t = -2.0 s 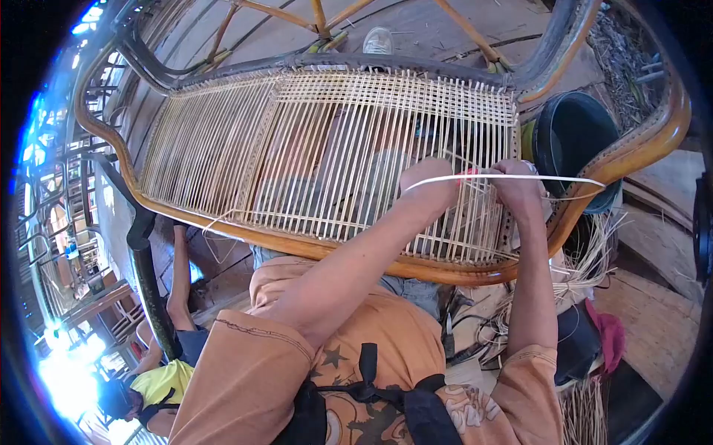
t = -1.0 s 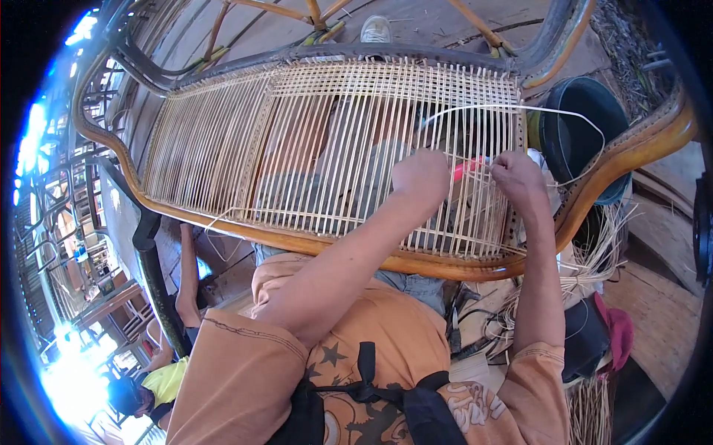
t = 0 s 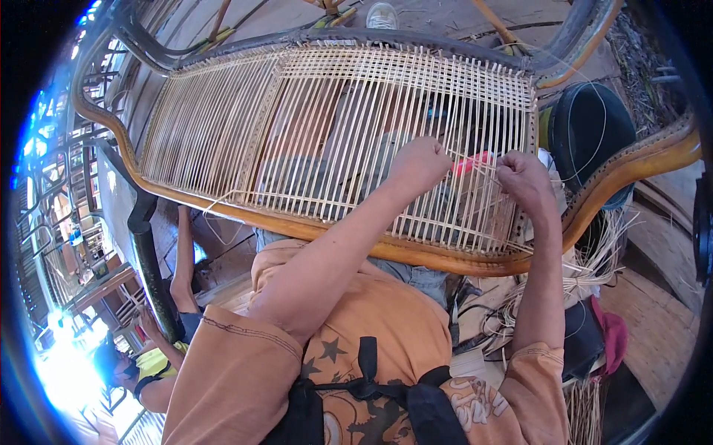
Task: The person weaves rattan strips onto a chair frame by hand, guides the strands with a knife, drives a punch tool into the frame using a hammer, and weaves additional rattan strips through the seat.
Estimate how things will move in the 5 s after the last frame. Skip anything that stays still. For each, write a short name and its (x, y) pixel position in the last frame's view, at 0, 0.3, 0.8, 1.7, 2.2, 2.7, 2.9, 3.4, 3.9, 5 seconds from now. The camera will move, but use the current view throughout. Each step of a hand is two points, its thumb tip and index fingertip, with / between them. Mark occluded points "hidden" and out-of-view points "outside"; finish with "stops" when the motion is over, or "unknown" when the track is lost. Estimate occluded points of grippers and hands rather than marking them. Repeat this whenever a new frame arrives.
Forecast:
thin pale rattan strip: (574, 177) (574, 176) (572, 176) (566, 181) (559, 177) (563, 174) (561, 172) (556, 173) (555, 174) (411, 152)
left hand: (441, 158)/(438, 163) (437, 166)/(428, 169) (434, 159)/(429, 164) (420, 161)/(417, 167) (415, 160)/(408, 160) (416, 157)/(411, 164) (407, 158)/(400, 163) (405, 156)/(401, 158) (399, 154)/(395, 158) (320, 138)/(316, 140)
right hand: (501, 168)/(500, 173) (492, 166)/(494, 169) (493, 163)/(493, 167) (490, 165)/(488, 172) (483, 156)/(488, 174) (481, 158)/(485, 169) (482, 159)/(486, 170) (482, 160)/(483, 167) (480, 158)/(481, 166) (450, 153)/(463, 140)

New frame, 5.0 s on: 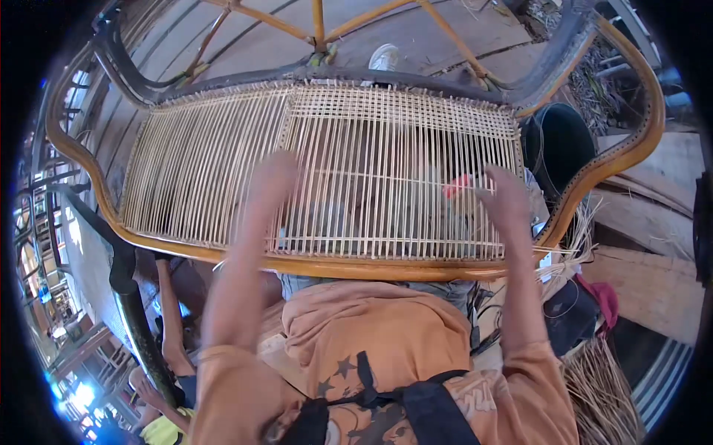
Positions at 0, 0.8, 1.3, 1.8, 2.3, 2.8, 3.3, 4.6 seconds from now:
thin pale rattan strip: (429, 182) (392, 173) (408, 182) (427, 194) (450, 200) (443, 182) (432, 186) (430, 188)
left hand: (342, 174)/(335, 176) (388, 154)/(383, 154) (408, 179)/(400, 170) (398, 196)/(394, 198) (420, 183)/(416, 181) (406, 186)/(402, 189) (402, 194)/(396, 196) (389, 192)/(385, 194)
right hand: (462, 180)/(469, 167) (434, 165)/(433, 162) (441, 158)/(438, 148) (448, 167)/(447, 173) (453, 177)/(454, 185) (452, 186)/(458, 194) (443, 185)/(449, 191) (440, 186)/(446, 192)

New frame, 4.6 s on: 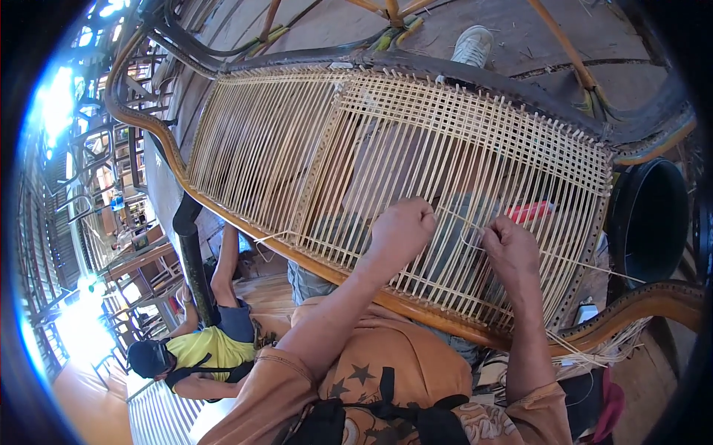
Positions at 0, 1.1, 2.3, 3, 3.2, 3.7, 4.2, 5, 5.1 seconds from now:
thin pale rattan strip: (475, 226) (475, 228) (465, 226) (468, 226) (466, 226) (463, 224) (463, 223) (458, 216) (449, 210)
left hand: (427, 217)/(425, 217) (428, 212)/(428, 204) (413, 217)/(410, 214) (402, 212)/(401, 210) (398, 210)/(396, 208) (397, 210)/(396, 210) (394, 206)/(392, 204) (390, 196)/(390, 197) (386, 195)/(388, 197)
right hand: (485, 229)/(492, 236) (489, 231)/(492, 239) (475, 229)/(479, 234) (481, 233)/(481, 234) (481, 234)/(480, 235) (479, 231)/(479, 231) (476, 227)/(479, 227) (479, 217)/(481, 217) (475, 216)/(478, 213)

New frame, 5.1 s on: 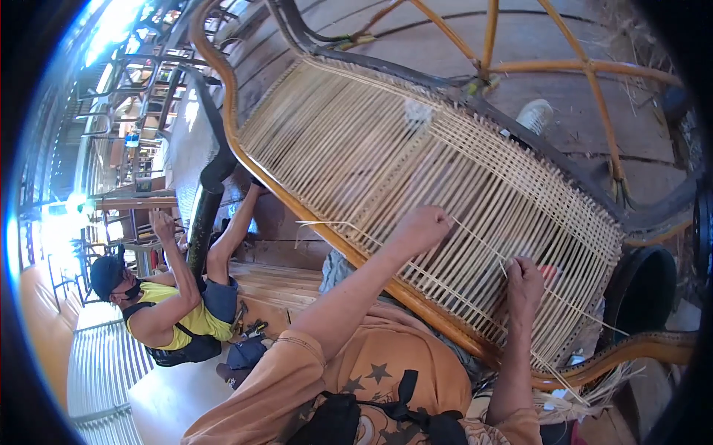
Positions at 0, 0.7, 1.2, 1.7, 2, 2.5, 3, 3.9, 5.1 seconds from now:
thin pale rattan strip: (497, 254) (508, 248) (506, 251) (502, 254) (508, 261) (504, 259) (503, 261) (484, 230) (475, 236)
left hand: (452, 224)/(448, 226) (466, 216)/(464, 215) (465, 216)/(464, 217) (447, 235)/(445, 211) (451, 239)/(452, 210) (452, 230)/(463, 219) (457, 224)/(458, 220) (430, 202)/(432, 196) (443, 220)/(438, 216)
right hand: (515, 265)/(516, 263) (524, 259)/(533, 252) (525, 263)/(531, 255) (519, 264)/(521, 263) (519, 268)/(519, 268) (514, 265)/(517, 267) (506, 266)/(515, 272) (490, 232)/(493, 240) (484, 240)/(485, 249)

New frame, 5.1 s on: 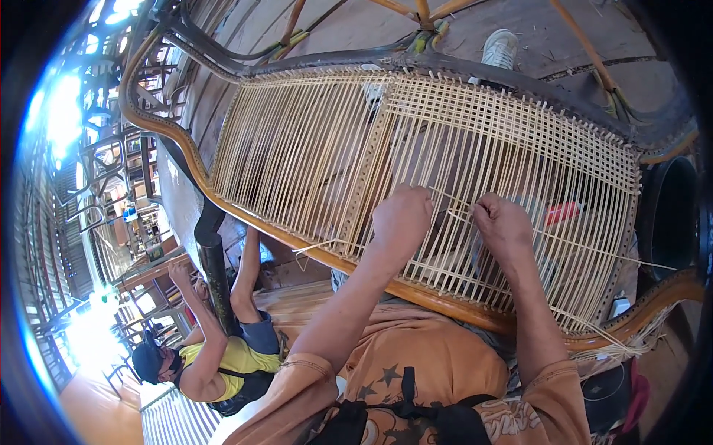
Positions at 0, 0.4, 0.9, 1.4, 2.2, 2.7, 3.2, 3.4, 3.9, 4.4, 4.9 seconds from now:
thin pale rattan strip: (466, 204) (460, 203) (450, 200) (447, 202) (446, 200) (446, 198) (445, 199) (443, 198) (442, 198) (431, 194) (431, 192)
left hand: (425, 199)/(418, 196) (422, 198)/(416, 194) (415, 200)/(406, 194) (405, 195)/(398, 193) (394, 189)/(393, 194) (388, 187)/(383, 187) (384, 187)/(379, 185) (379, 185)/(376, 187) (373, 185)/(370, 188) (367, 186)/(361, 185) (360, 184)/(358, 189)
right hand: (475, 206)/(481, 213) (471, 206)/(477, 212) (461, 202)/(468, 208) (455, 203)/(462, 207) (456, 201)/(460, 207) (459, 200)/(461, 206) (456, 199)/(460, 204) (455, 198)/(461, 205) (454, 198)/(456, 203) (447, 194)/(452, 200) (447, 193)/(452, 200)

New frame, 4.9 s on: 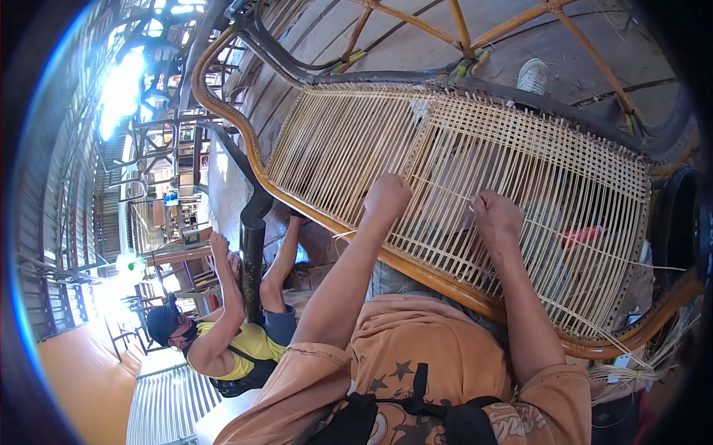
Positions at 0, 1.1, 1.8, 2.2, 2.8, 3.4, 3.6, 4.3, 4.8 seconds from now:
thin pale rattan strip: (463, 198) (468, 199) (474, 202) (463, 202) (488, 210) (506, 214) (509, 216) (521, 223) (550, 240)
left hand: (403, 185)/(401, 190) (407, 178)/(405, 177) (412, 179)/(420, 170) (370, 163)/(369, 166) (379, 199)/(377, 198) (413, 182)/(404, 181) (410, 181)/(404, 180) (405, 173)/(404, 168) (346, 152)/(345, 142)
right hand: (477, 198)/(481, 206) (477, 199)/(480, 204) (482, 213)/(487, 208) (478, 205)/(483, 199) (387, 173)/(389, 172) (419, 165)/(421, 169) (428, 174)/(432, 181) (423, 168)/(424, 173) (508, 152)/(517, 134)

